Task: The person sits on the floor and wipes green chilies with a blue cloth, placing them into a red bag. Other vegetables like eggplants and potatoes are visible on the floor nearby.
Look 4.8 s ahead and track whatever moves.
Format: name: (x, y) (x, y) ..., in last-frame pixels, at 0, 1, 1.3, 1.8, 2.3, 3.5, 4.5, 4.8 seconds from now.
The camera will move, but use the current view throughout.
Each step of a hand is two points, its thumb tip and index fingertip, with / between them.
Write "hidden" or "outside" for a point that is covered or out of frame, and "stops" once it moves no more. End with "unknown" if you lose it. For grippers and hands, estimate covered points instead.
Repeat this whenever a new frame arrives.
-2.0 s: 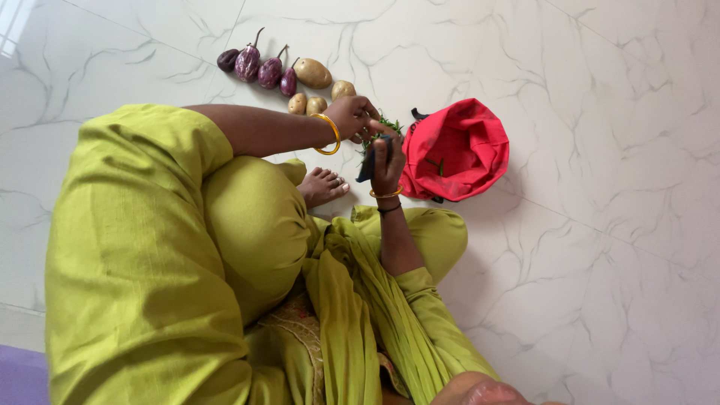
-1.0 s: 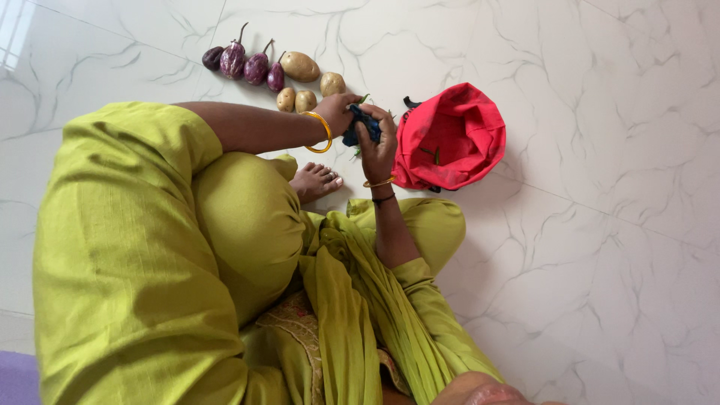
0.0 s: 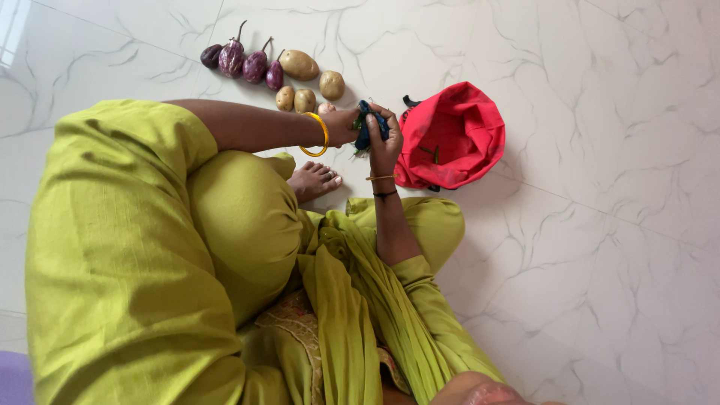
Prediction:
blue cloth: (371, 126) (374, 123) (361, 129) (367, 128) (353, 128) (365, 131) (365, 126) (355, 127)
left hand: (359, 133)/(357, 122) (357, 118)/(364, 116) (354, 117)/(356, 120) (357, 117)/(357, 117) (351, 105)/(347, 112) (357, 118)/(350, 123) (357, 112)/(354, 121) (360, 105)/(347, 118)
right hand: (371, 117)/(372, 107) (372, 115)/(374, 108) (361, 120)/(363, 112) (363, 118)/(365, 111) (354, 121)/(360, 108) (362, 118)/(367, 104) (363, 117)/(367, 100) (351, 124)/(361, 104)

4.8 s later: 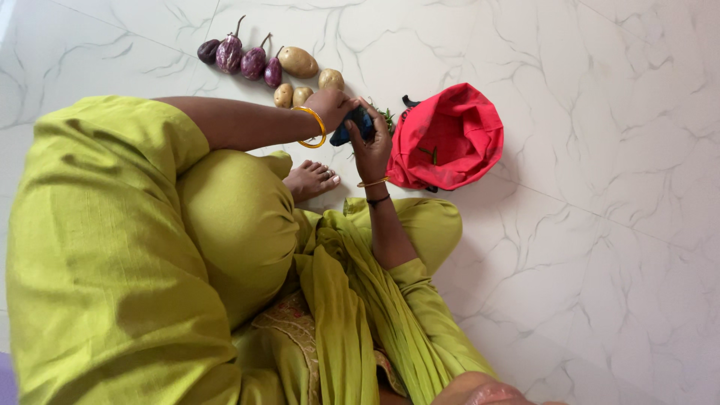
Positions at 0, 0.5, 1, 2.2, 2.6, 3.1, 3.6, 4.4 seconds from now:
blue cloth: (353, 125) (362, 125) (367, 124) (351, 127) (365, 125) (368, 125) (368, 122) (356, 131)
left hand: (358, 102)/(345, 115) (353, 112)/(348, 123) (353, 119)/(358, 111) (350, 100)/(349, 107) (357, 115)/(354, 118) (356, 113)/(359, 112) (350, 110)/(354, 112) (349, 127)/(344, 125)
right hand: (349, 122)/(360, 102) (358, 118)/(364, 102) (364, 117)/(370, 101) (351, 122)/(357, 106) (364, 117)/(368, 104) (368, 116)/(372, 101) (366, 114)/(368, 100) (355, 123)/(358, 107)

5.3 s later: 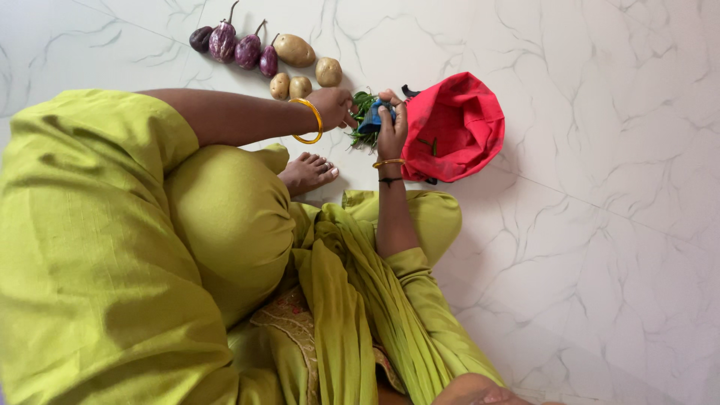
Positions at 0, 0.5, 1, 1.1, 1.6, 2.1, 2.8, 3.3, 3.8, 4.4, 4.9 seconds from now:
blue cloth: (376, 115) (349, 133) (387, 126) (386, 127) (450, 155) (412, 152) (432, 138) (363, 129) (353, 114) (361, 112) (357, 119)
green chili: (357, 114) (344, 107) (376, 112) (374, 114) hidden hidden hidden hidden hidden hidden hidden
green chili: hidden hidden hidden hidden hidden hidden (436, 116) (364, 98) (356, 100) (346, 102) hidden
left hand: (350, 101)/(353, 113) (341, 110)/(337, 126) (343, 131)/(333, 138) (343, 132)/(334, 139) (342, 130)/(334, 136) (349, 133)/(342, 137) (347, 131)/(341, 135) (361, 103)/(355, 113) (343, 103)/(351, 96) (345, 110)/(350, 108) (341, 108)/(346, 114)
right hand: (379, 107)/(379, 94) (350, 110)/(343, 107) (377, 112)/(385, 117) (376, 113)/(383, 117) (450, 135)/(454, 131) (414, 141)/(422, 131) (432, 120)/(440, 123) (355, 111)/(363, 106) (343, 113)/(346, 101) (357, 104)/(362, 90) (350, 108)/(354, 94)

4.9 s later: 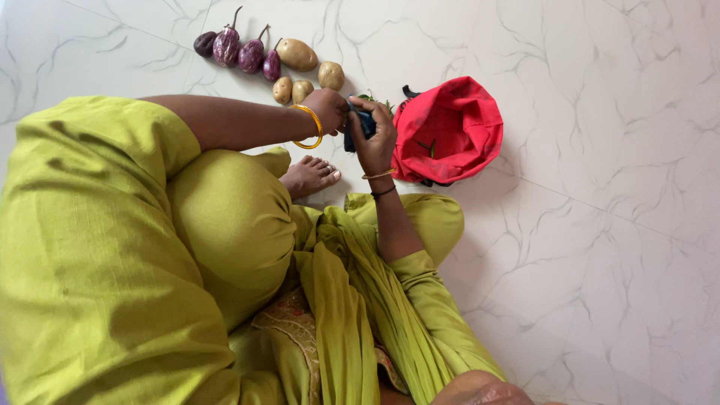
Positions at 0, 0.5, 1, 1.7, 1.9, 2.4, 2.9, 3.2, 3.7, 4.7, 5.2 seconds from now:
blue cloth: (359, 125) (357, 126) (356, 126) (361, 122) (358, 122) (365, 118) (368, 117) (363, 132) (363, 136) (443, 163) (445, 145)
green chili: (432, 149) (432, 149) (432, 149) (432, 149) (432, 149) (432, 149) (432, 149) (432, 149) (432, 149) (434, 145) (449, 121)
left hand: (343, 114)/(348, 120) (343, 117)/(347, 119) (341, 115)/(347, 111) (342, 108)/(341, 118) (346, 106)/(345, 114) (348, 115)/(348, 117) (344, 112)/(344, 122) (340, 99)/(341, 114) (348, 105)/(343, 126) (354, 118)/(346, 135) (356, 127)/(348, 134)
right hand: (352, 113)/(355, 100) (349, 114)/(351, 103) (350, 115)/(353, 104) (354, 111)/(357, 100) (353, 111)/(356, 99) (358, 108)/(362, 97) (363, 109)/(365, 96) (359, 117)/(355, 102) (357, 112)/(353, 109) (437, 147)/(447, 138) (443, 125)/(450, 124)

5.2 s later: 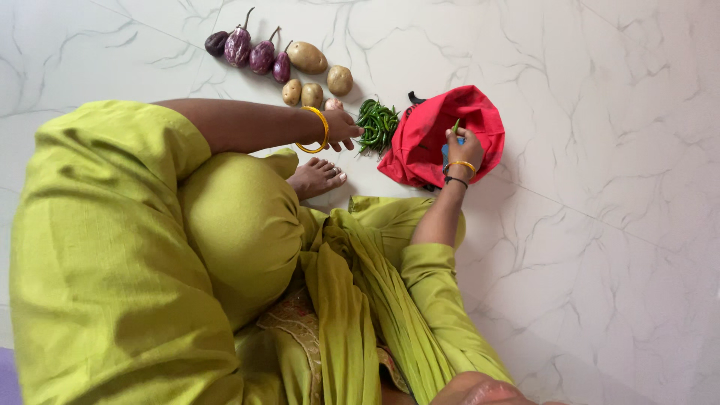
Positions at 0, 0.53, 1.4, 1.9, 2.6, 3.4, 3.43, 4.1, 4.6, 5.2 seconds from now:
blue cloth: (449, 151) (363, 154) (379, 125) (371, 126) (381, 128) (358, 137) stops
green chili: (454, 127) (363, 120) (364, 124) (359, 112) (361, 118) (354, 112) (355, 111) (357, 116) (364, 107) (363, 108)
left hand: (362, 130)/(354, 137) (362, 133)/(356, 137) (361, 118)/(357, 126) (357, 111)/(356, 121) (357, 128)/(357, 127) (343, 134)/(341, 131) (344, 133)/(343, 130) (351, 124)/(351, 113) (358, 110)/(348, 112) (356, 114)/(348, 118)
right hand: (448, 131)/(454, 130) (367, 124)/(363, 114) (377, 118)/(382, 107) (372, 119)/(376, 107) (380, 117)/(385, 105) (353, 128)/(353, 117) (356, 127)/(356, 116) (362, 122)/(366, 109) (360, 124)/(371, 104) (363, 124)/(374, 103)

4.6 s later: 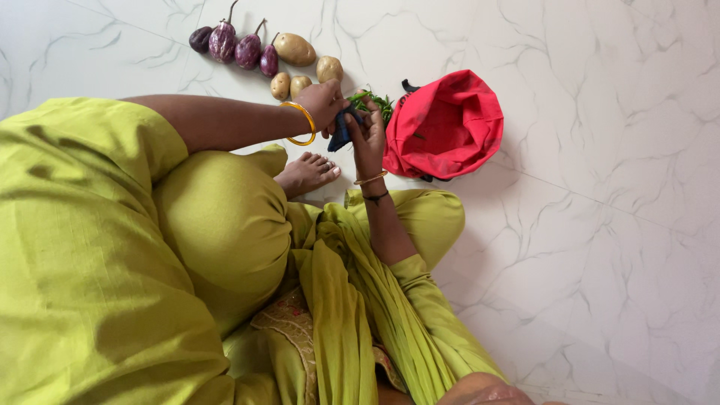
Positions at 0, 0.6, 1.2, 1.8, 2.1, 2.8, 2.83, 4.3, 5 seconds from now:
blue cloth: (345, 127) (348, 127) (354, 122) (365, 111) (350, 119) (361, 117) (358, 123) (352, 139) (392, 119)
green chili: (352, 99) (352, 100) (351, 107) (351, 114) (349, 114) (346, 116) (344, 115) (350, 101) (377, 105)
left hand: (348, 102)/(338, 104) (346, 106)/(338, 110) (340, 120)/(334, 131) (345, 122)/(348, 127) (336, 114)/(343, 119) (346, 123)/(348, 118) (343, 121)/(347, 116) (341, 103)/(343, 85) (350, 138)/(345, 144)
right hand: (350, 116)/(361, 94) (353, 116)/(364, 93) (352, 113)/(361, 96) (360, 104)/(364, 89) (351, 112)/(352, 98) (355, 114)/(356, 102) (353, 116)/(354, 104) (353, 108)/(345, 109) (380, 110)/(390, 106)

